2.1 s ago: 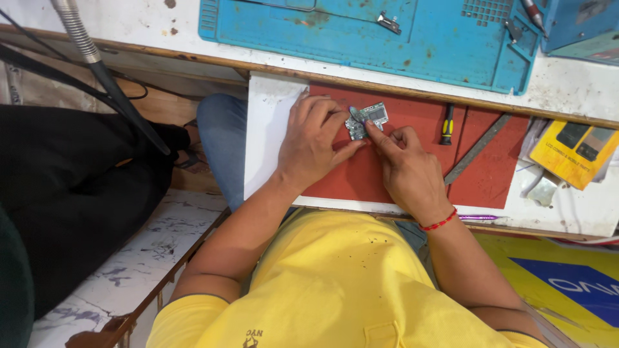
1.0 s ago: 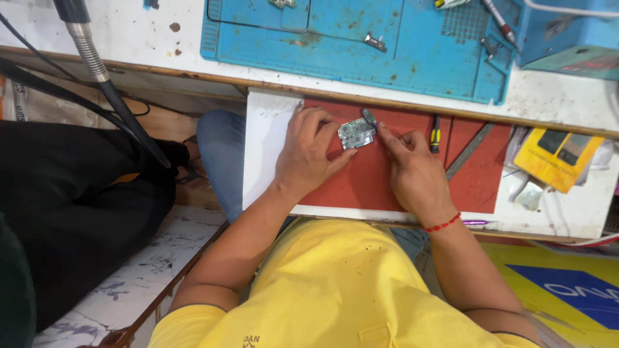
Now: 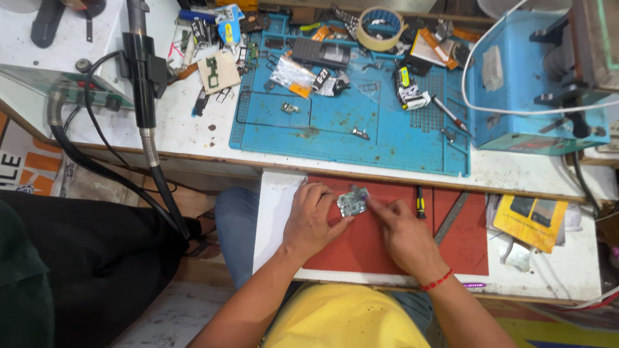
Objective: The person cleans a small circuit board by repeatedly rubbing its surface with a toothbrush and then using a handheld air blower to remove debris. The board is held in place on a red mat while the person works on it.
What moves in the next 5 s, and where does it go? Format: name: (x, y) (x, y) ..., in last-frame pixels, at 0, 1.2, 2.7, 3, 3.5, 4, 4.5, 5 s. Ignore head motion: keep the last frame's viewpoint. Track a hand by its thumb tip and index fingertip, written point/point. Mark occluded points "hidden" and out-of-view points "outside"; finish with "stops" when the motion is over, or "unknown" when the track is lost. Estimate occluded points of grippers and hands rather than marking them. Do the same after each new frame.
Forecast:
small green circuit board: (352, 202) (352, 193) (350, 186) (348, 187) (348, 187) (348, 192) (350, 190) (355, 193)
purple toothbrush: (360, 194) (349, 201) (350, 194) (363, 181) (364, 176) (357, 193) (357, 195) (354, 199)
left hand: (348, 221)/(336, 199) (344, 210)/(333, 190) (344, 205)/(333, 184) (344, 207)/(332, 184) (345, 206)/(334, 184) (344, 209)/(330, 187) (344, 205)/(331, 184) (347, 213)/(335, 190)
right hand: (383, 224)/(369, 202) (382, 225)/(362, 203) (377, 216)/(360, 194) (388, 217)/(367, 192) (383, 209)/(367, 186) (379, 223)/(361, 199) (379, 219)/(362, 195) (381, 230)/(362, 206)

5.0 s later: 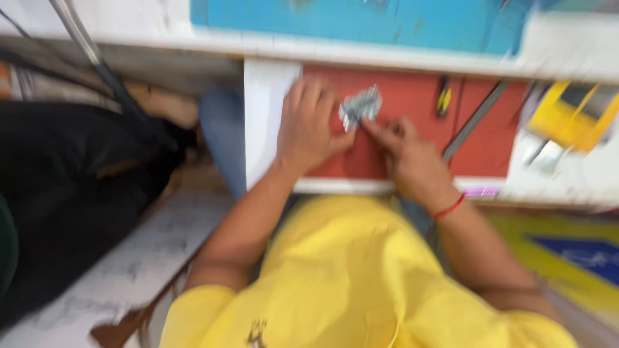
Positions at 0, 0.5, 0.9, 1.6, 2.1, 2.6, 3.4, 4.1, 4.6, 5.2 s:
small green circuit board: (360, 107) (363, 118) (357, 119) (356, 111) stops
purple toothbrush: (358, 115) (360, 122) (373, 104) (363, 103) (367, 106) (369, 99) (371, 90) (364, 109) (366, 96) (358, 108)
right hand: (389, 151)/(368, 123) (388, 148)/(370, 122) (399, 143)/(382, 113) (390, 137)/(368, 110) (395, 143)/(375, 115) (397, 136)/(377, 104) (393, 126)/(380, 101) (395, 140)/(370, 113) (395, 131)/(375, 104) (390, 136)/(367, 112)

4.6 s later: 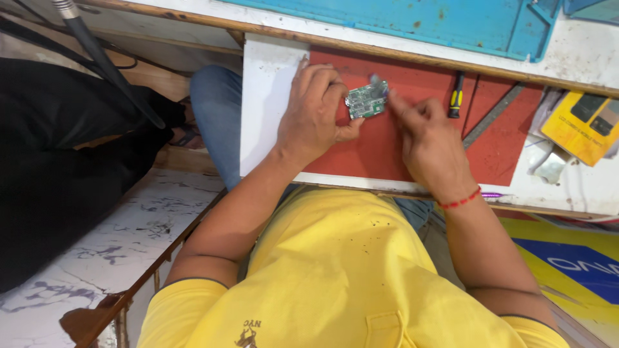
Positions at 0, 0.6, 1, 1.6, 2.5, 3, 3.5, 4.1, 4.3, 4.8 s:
small green circuit board: (367, 101) (368, 101) (366, 101) (367, 101) (367, 101) (368, 101) (369, 102) (371, 96) (371, 97) (372, 118)
purple toothbrush: (381, 88) (370, 100) (376, 92) (376, 84) (374, 110) (379, 95) (378, 96) (368, 104) (376, 104) (385, 107)
left hand: (356, 121)/(343, 91) (355, 123)/(344, 95) (355, 122)/(344, 94) (356, 124)/(345, 96) (355, 124)/(343, 96) (356, 125)/(344, 97) (357, 123)/(344, 97) (357, 118)/(345, 91) (359, 124)/(347, 89) (362, 139)/(349, 110)
right hand: (407, 129)/(389, 98) (400, 134)/(379, 105) (409, 136)/(386, 103) (408, 134)/(387, 101) (408, 151)/(383, 116) (406, 139)/(386, 106) (403, 142)/(384, 107) (401, 142)/(377, 110) (406, 141)/(385, 106) (410, 149)/(391, 117)

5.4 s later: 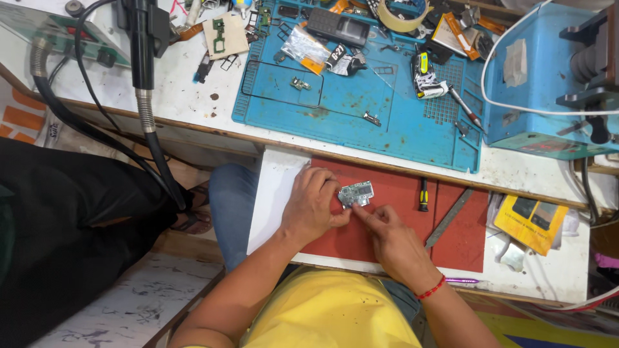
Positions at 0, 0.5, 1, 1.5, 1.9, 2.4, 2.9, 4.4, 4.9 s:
small green circuit board: (356, 194) (355, 190) (356, 189) (356, 183) stops
purple toothbrush: (350, 201) (351, 196) (351, 195) (351, 190) (367, 172) (368, 172) (361, 176) (353, 188) (352, 190)
left hand: (345, 212)/(336, 188) (346, 208)/(336, 186) (347, 208)/(339, 184) (346, 200)/(340, 177) stops
right hand: (382, 228)/(359, 200) (381, 222)/(363, 197) (380, 223)/(362, 197) (381, 211)/(361, 186) (383, 207)/(368, 184) (386, 213)/(369, 186) (381, 209)/(364, 186) (379, 213)/(359, 189) (377, 214)/(359, 189)

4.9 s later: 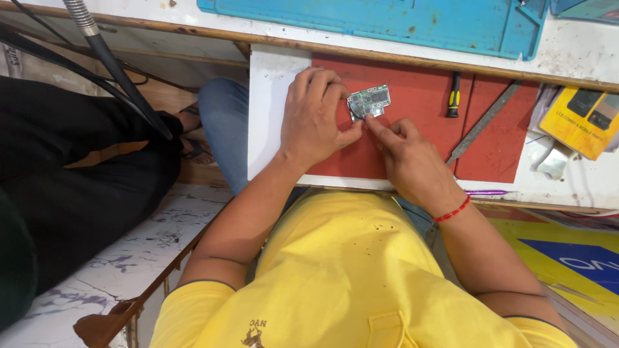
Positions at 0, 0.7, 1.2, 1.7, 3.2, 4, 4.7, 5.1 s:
purple toothbrush: (363, 113) (378, 91) (381, 87) (385, 86) (371, 104) (379, 89) (369, 103) (364, 110)
right hand: (393, 141)/(371, 110) (395, 131)/(383, 103) (400, 130)/(384, 103) (403, 130)/(385, 101) (400, 139)/(376, 108) (403, 135)/(382, 106) (397, 137)/(375, 109) (398, 138)/(375, 109)

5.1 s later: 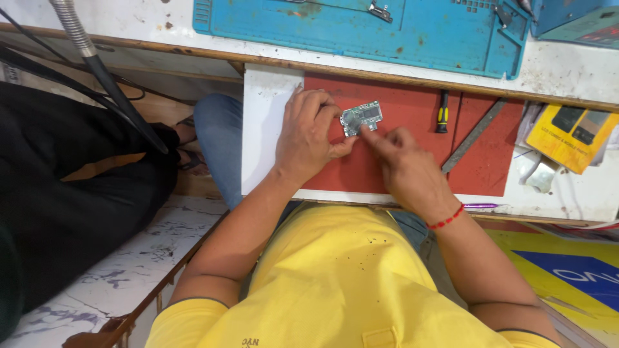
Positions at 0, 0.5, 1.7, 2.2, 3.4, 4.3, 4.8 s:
purple toothbrush: (358, 125) (360, 124) (372, 99) (374, 104) (353, 122) (364, 112) (369, 106)

